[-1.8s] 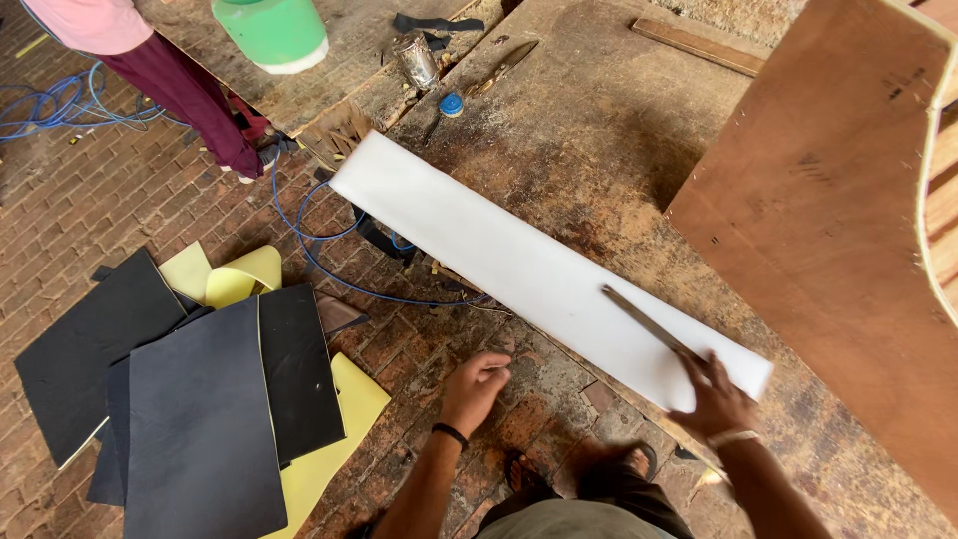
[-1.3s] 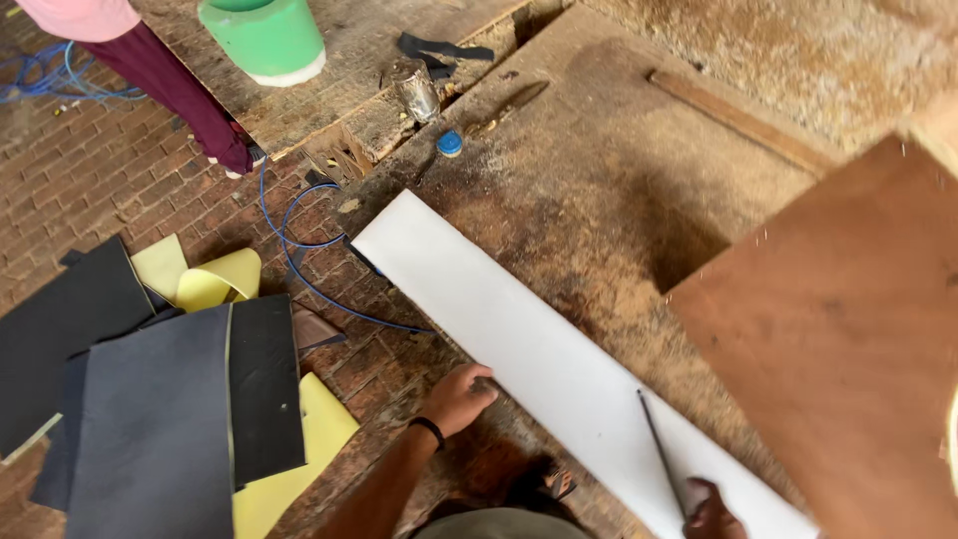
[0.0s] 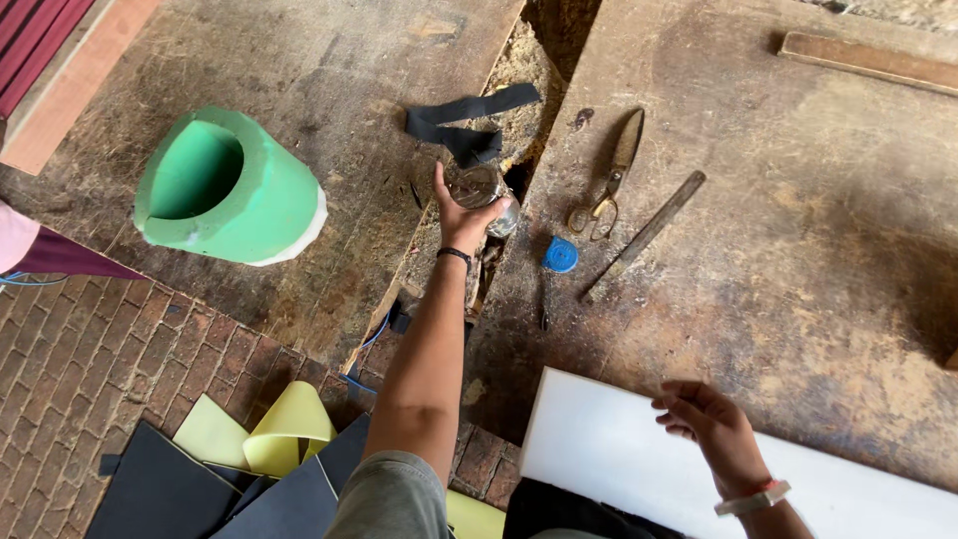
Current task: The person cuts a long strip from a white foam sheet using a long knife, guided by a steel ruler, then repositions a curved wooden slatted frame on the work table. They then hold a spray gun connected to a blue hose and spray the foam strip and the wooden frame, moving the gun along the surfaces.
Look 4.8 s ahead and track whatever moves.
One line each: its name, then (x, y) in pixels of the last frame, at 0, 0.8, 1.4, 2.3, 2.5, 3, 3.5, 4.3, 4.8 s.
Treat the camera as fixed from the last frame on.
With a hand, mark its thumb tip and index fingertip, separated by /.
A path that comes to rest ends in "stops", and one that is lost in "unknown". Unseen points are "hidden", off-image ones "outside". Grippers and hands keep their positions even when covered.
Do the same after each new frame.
metal spray gun with cup: (484, 202) (377, 262) outside hidden hidden hidden hidden hidden hidden
blue air hose: (356, 382) (416, 439) outside outside outside outside outside outside outside
left hand: (509, 202)/(438, 163) (437, 240)/(311, 166) (561, 500)/(396, 437) outside outside outside outside outside outside
right hand: (674, 399)/(665, 389) (577, 372)/(573, 353) outside/(550, 424) unknown

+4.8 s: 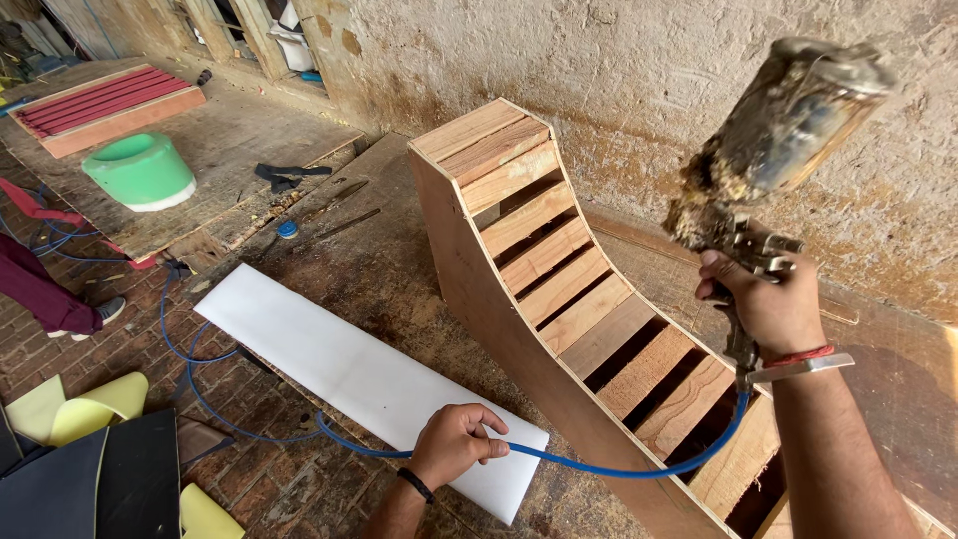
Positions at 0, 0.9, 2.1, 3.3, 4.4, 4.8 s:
metal spray gun with cup: (738, 195) (731, 218) (736, 273) (774, 322) (788, 284) (813, 297)
blue air hose: (516, 448) (520, 466) (544, 493) (543, 528) outside (620, 534)
left hand: (506, 449)/(502, 436) (511, 463)/(507, 445) (538, 495)/(532, 468) (537, 528)/(536, 501) outside/(580, 505) (615, 535)/(596, 495)
right hand: (712, 257)/(713, 254) (703, 280)/(714, 262) (708, 328)/(726, 297) (740, 383)/(741, 381) (775, 347)/(776, 335) (802, 360)/(807, 332)

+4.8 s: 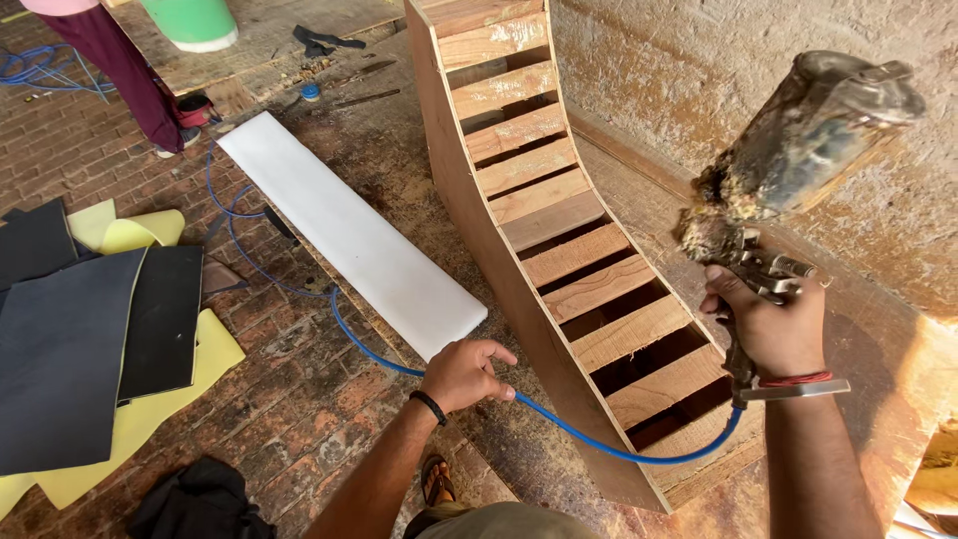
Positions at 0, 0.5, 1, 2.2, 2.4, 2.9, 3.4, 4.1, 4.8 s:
metal spray gun with cup: (751, 213) (760, 225) (754, 247) (782, 267) (784, 288) (788, 300) (786, 297) (809, 379) (839, 355)
blue air hose: (518, 397) (527, 403) (530, 409) (531, 423) (539, 434) (550, 450) (555, 461) (543, 492) (568, 506)
left hand: (512, 395)/(509, 364) (521, 401)/(518, 372) (522, 404)/(520, 374) (525, 417)/(523, 389) (532, 427)/(532, 398) (544, 448)/(542, 417) (549, 459)/(546, 423) (538, 487)/(542, 451) (562, 503)/(557, 462)
right hand: (719, 272)/(736, 248) (725, 287)/(732, 283) (724, 306)/(749, 278) (739, 327)/(759, 303) (748, 345)/(780, 312) (752, 360)/(757, 349) (755, 357)/(762, 337) (767, 428)/(773, 421) (793, 410)/(802, 392)

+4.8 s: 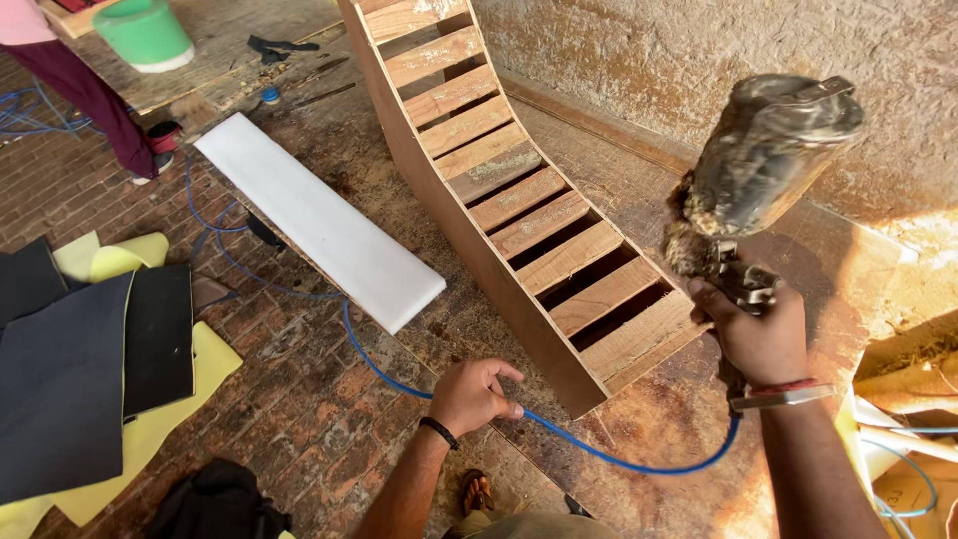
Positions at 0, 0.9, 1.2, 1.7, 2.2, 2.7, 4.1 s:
metal spray gun with cup: (729, 232) (773, 271) (758, 278) (778, 269) (809, 304) (802, 321) (871, 377)
blue air hose: (528, 415) (564, 440) (566, 447) (566, 442) (580, 457) (592, 474) (633, 514)
left hand: (522, 412)/(517, 380) (559, 439)/(553, 403) (559, 443)/(554, 406) (561, 440)/(554, 403) (576, 458)/(571, 417) (587, 479)/(580, 434) (632, 514)/(621, 466)
right hand: (697, 286)/(707, 273) (740, 332)/(755, 300) (734, 338)/(743, 303) (747, 328)/(772, 290) (777, 366)/(781, 346) (777, 384)/(792, 347) (843, 439)/(849, 390)

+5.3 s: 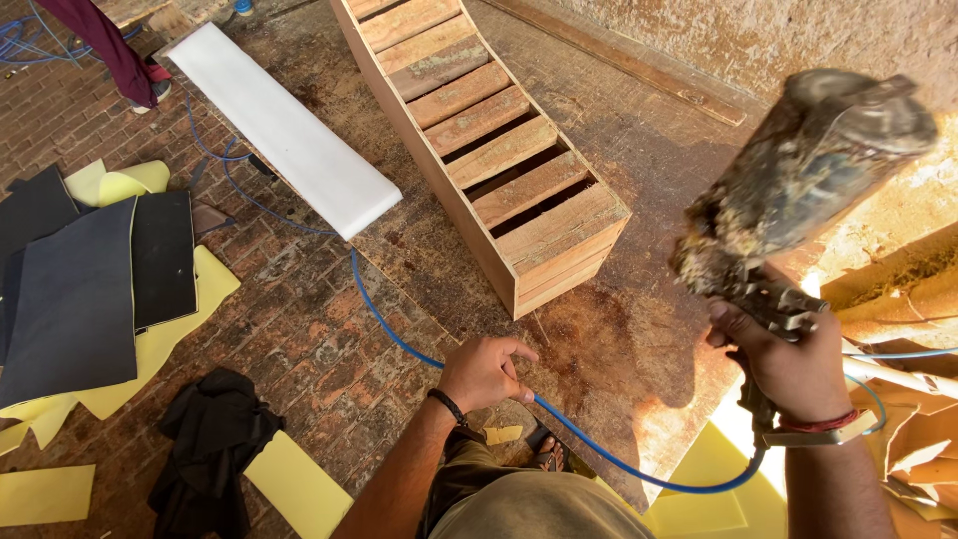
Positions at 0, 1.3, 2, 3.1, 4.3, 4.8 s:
metal spray gun with cup: (753, 252) (707, 134) (619, 51) outside outside outside
blue air hose: (537, 400) (485, 355) (407, 297) (348, 187) (282, 83) (285, 63)
left hand: (535, 399)/(533, 360) (478, 354)/(478, 323) (399, 296)/(402, 273) (338, 183)/(344, 169) (272, 82)/(276, 74) (273, 60)/(277, 55)
right hand: (719, 309)/(741, 270) (675, 191)/(682, 187) (587, 105)/(622, 82) outside outside outside

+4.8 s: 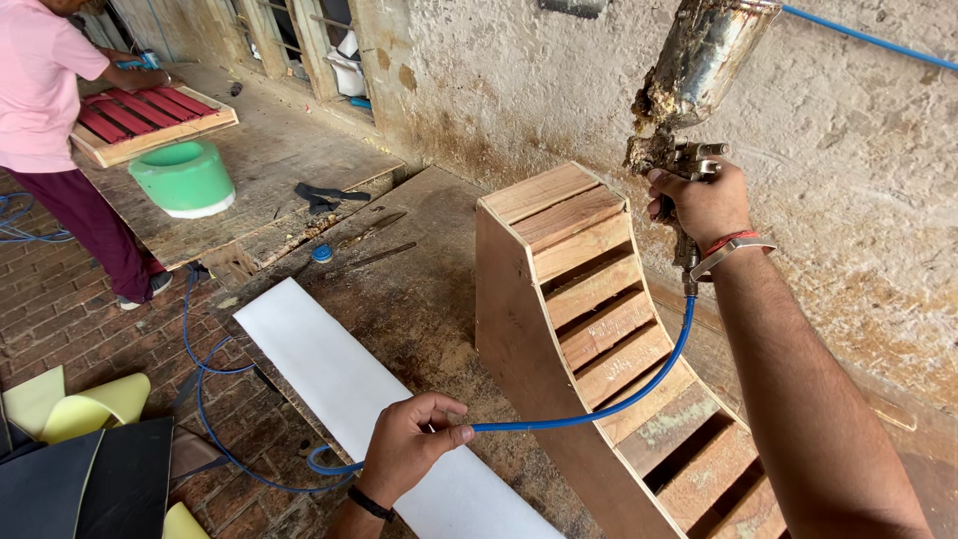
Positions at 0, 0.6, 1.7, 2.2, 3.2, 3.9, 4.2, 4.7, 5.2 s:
metal spray gun with cup: (681, 129) (634, 135) (700, 201) (737, 172) (748, 179) (726, 187) (763, 300) (870, 402) (931, 496)
blue air hose: (479, 428) (468, 440) (503, 484) (512, 471) (515, 476) (498, 495) outside outside outside
left hand: (469, 428)/(463, 413) (462, 437)/(455, 419) (495, 483)/(489, 455) (503, 472)/(497, 448) (509, 479)/(503, 455) (491, 498)/(485, 471) outside/(496, 511) outside outside
right hand: (653, 175)/(666, 173) (622, 187)/(626, 188) (696, 259)/(708, 228) (711, 231)/(719, 212) (725, 245)/(727, 234) (704, 251)/(707, 238) (736, 363)/(741, 352) (798, 457)/(803, 453) outside/(865, 531)

